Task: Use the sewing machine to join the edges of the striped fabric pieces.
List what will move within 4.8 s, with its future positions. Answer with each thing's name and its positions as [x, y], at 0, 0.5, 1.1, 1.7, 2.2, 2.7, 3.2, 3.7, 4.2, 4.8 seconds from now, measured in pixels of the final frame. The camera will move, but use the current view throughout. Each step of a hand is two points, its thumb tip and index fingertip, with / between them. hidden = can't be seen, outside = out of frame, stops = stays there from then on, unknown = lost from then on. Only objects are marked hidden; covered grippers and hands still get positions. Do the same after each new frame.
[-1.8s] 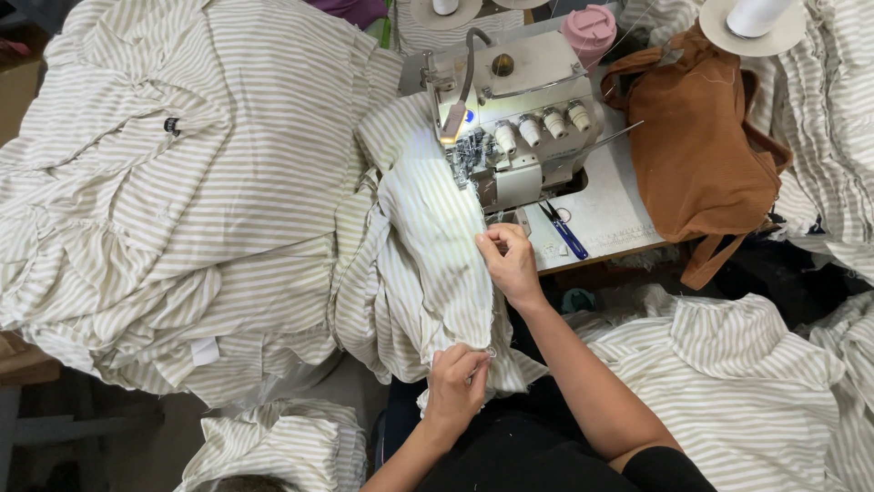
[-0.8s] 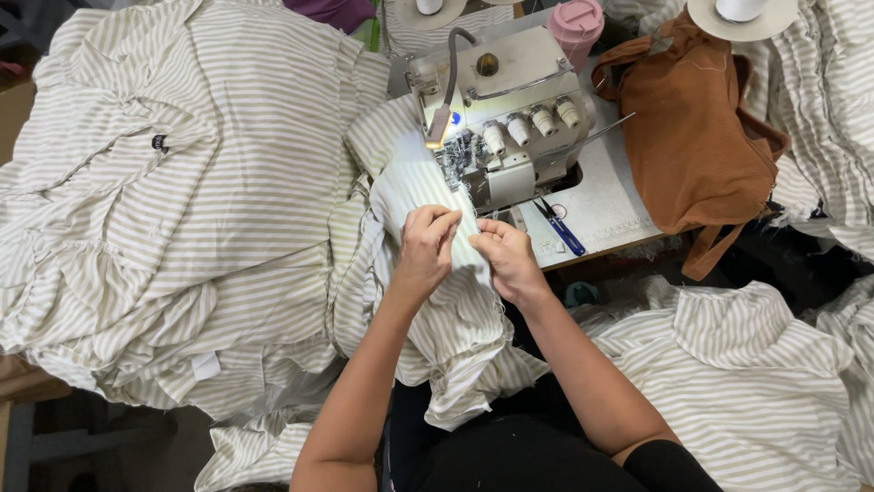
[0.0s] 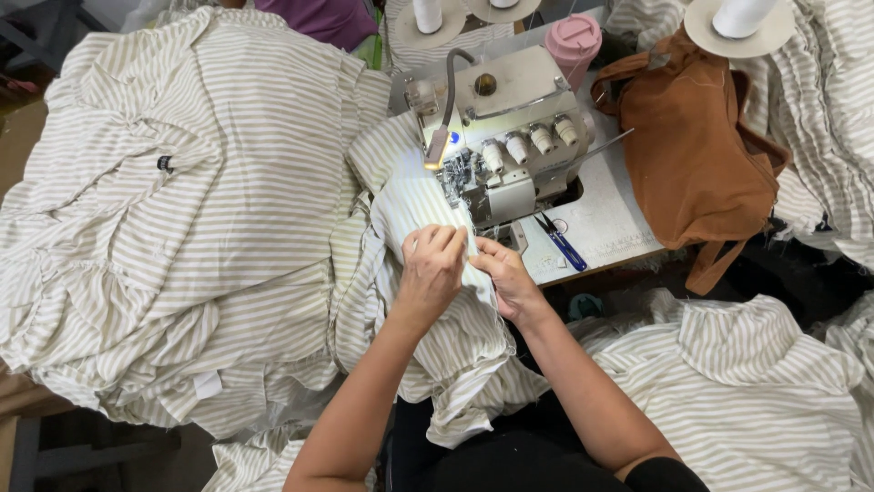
striped fabric garment: [434, 284] [437, 288] [439, 282] [437, 269] [437, 268] [440, 265] [439, 263] [437, 264] [440, 263] [449, 274]
left hand: [462, 251]/[466, 233] [456, 249]/[463, 225] [455, 250]/[463, 225] [426, 279]/[410, 275] [427, 287]/[434, 278] [456, 266]/[454, 250] [449, 246]/[440, 230] [427, 236]/[409, 219] [452, 220]/[447, 204] [461, 230]/[469, 219]
right hand: [469, 260]/[461, 246] [480, 243]/[473, 237] [470, 252]/[471, 263] [471, 262]/[478, 272] [478, 256]/[490, 263] [473, 253]/[483, 250] [473, 254]/[480, 251] [475, 253]/[476, 258] [479, 253]/[478, 259] [481, 244]/[478, 248]

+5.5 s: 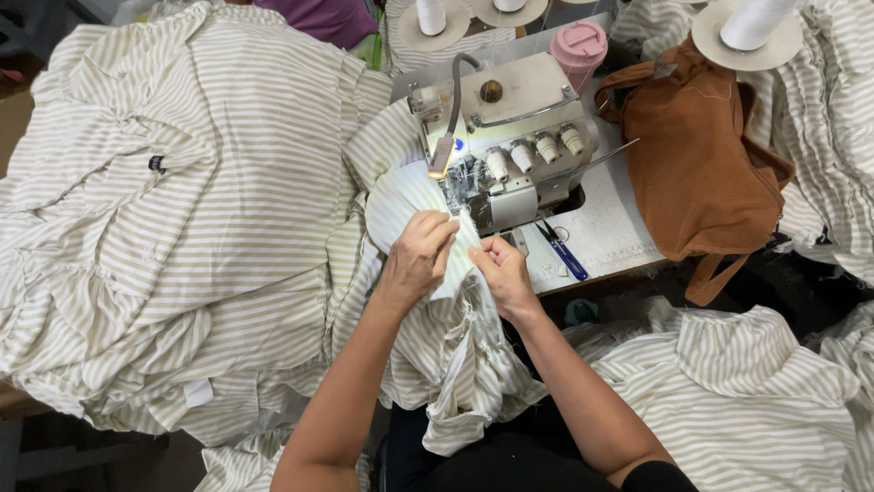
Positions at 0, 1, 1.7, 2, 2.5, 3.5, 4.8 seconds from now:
striped fabric garment: [444, 284] [420, 282] [421, 281] [418, 281] [418, 282] [419, 284] [419, 266]
left hand: [455, 235]/[459, 225] [478, 318]/[450, 304] [477, 344]/[465, 351] [466, 347]/[468, 351] [475, 346]/[465, 350] [470, 355]/[476, 340] [468, 256]/[467, 240]
right hand: [472, 249]/[470, 252] [467, 270]/[471, 277] [481, 336]/[481, 334] [477, 341]/[475, 330] [480, 342]/[478, 329] [478, 282]/[476, 286] [468, 260]/[469, 269]

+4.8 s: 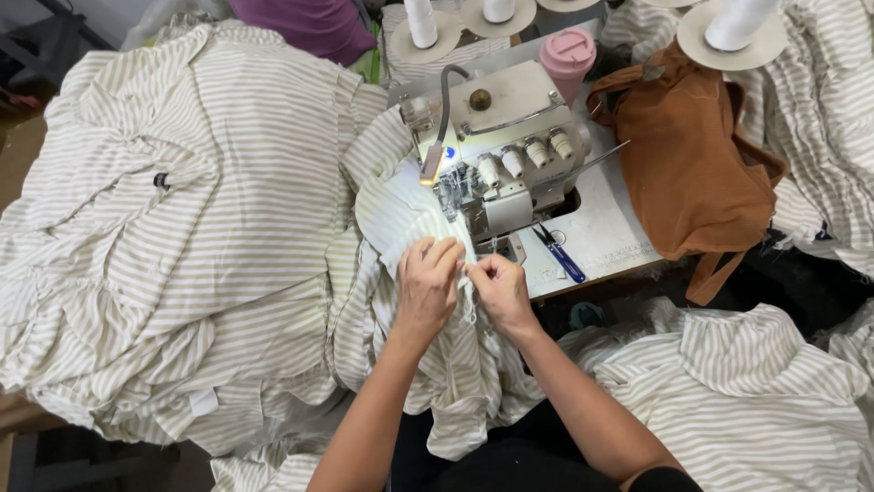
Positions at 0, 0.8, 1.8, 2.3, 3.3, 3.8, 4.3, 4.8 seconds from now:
striped fabric garment: [417, 273] [424, 283] [433, 276] [436, 274] [418, 275] [415, 277] [402, 273] [398, 278]
left hand: [464, 262]/[462, 246] [399, 280]/[409, 288] [419, 276]/[426, 288] [430, 277]/[435, 282] [500, 335]/[478, 321] [473, 324]/[474, 326] [447, 317]/[448, 316] [445, 320]/[444, 317]
right hand: [464, 266]/[466, 274] [460, 259]/[465, 270] [454, 262]/[464, 276] [463, 280]/[472, 285] [486, 299]/[486, 298] [480, 300]/[479, 288] [456, 320]/[453, 317] [453, 321]/[449, 319]

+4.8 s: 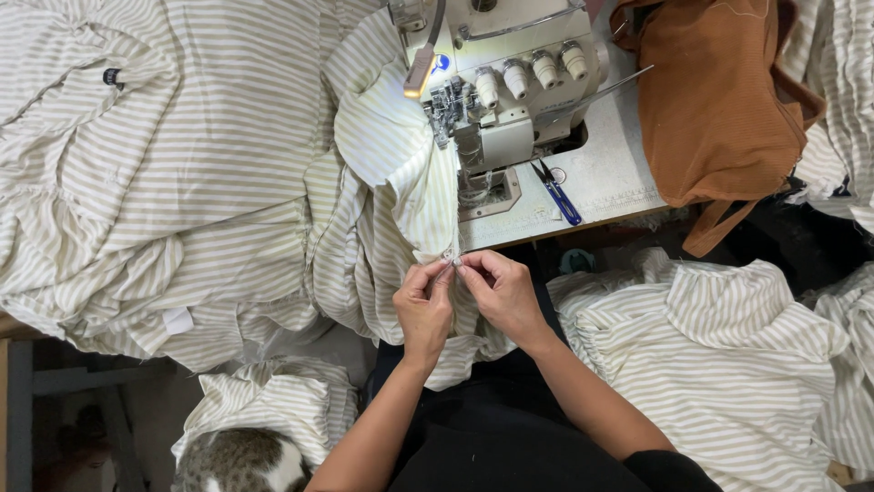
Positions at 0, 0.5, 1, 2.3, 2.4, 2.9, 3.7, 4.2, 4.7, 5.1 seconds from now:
left hand: [451, 265]/[450, 262] [455, 269]/[456, 266] [453, 275]/[455, 270] [456, 274]/[458, 281] [456, 274]/[458, 282] [459, 274]/[462, 279] [461, 274]/[462, 283] [462, 275]/[465, 279] [461, 273]/[465, 275] [411, 239]/[418, 237]
right hand: [460, 266]/[456, 265] [465, 269]/[456, 269] [453, 244]/[442, 243] [460, 243]/[466, 261] [459, 249]/[464, 264] [458, 229]/[463, 225] [457, 238]/[454, 238] [458, 227]/[459, 225] [460, 227]/[457, 233] [468, 232]/[465, 237]

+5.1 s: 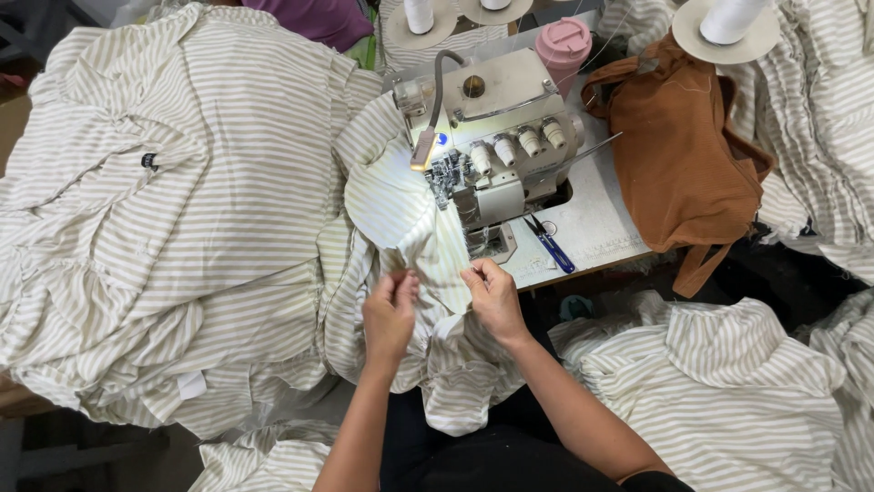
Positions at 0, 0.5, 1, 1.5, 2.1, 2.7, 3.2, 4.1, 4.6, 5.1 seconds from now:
striped fabric garment: [417, 257] [436, 257] [432, 252] [422, 249] [409, 265] [419, 262] [416, 254] [418, 253] [416, 258] [416, 265]
left hand: [415, 279]/[421, 278] [430, 237]/[424, 251] [408, 247]/[409, 249] [404, 200]/[397, 199] [442, 227]/[450, 219] [443, 242]/[455, 226] [443, 239]/[455, 221] [441, 233]/[454, 222] [435, 232]/[449, 221] [377, 308]/[358, 295]
right hand: [466, 272]/[464, 277] [468, 274]/[468, 278] [473, 274]/[470, 280] [460, 238]/[458, 243] [458, 233]/[458, 239] [459, 239]/[460, 243] [458, 241]/[459, 243] [460, 231]/[466, 237] [457, 231]/[466, 238] [460, 255]/[465, 253]

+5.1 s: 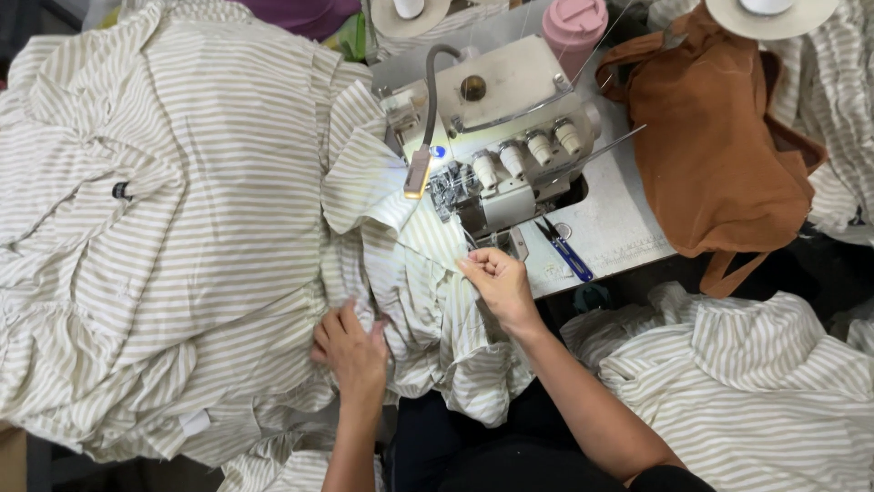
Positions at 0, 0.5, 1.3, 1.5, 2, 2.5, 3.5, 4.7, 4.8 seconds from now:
left hand: [378, 319]/[358, 307] [337, 217]/[344, 214] [436, 261]/[446, 266] [444, 263]/[450, 256] [445, 258]/[446, 257] [445, 259]/[445, 258] [452, 256]/[450, 255] [454, 246]/[454, 249] [454, 245]/[454, 249]
right hand: [462, 262]/[467, 259] [467, 273]/[469, 270] [453, 272]/[457, 273] [455, 271]/[458, 274] [469, 242]/[467, 245] [455, 265]/[453, 257] [460, 262]/[457, 265] [465, 255]/[459, 255] [467, 255]/[465, 252]

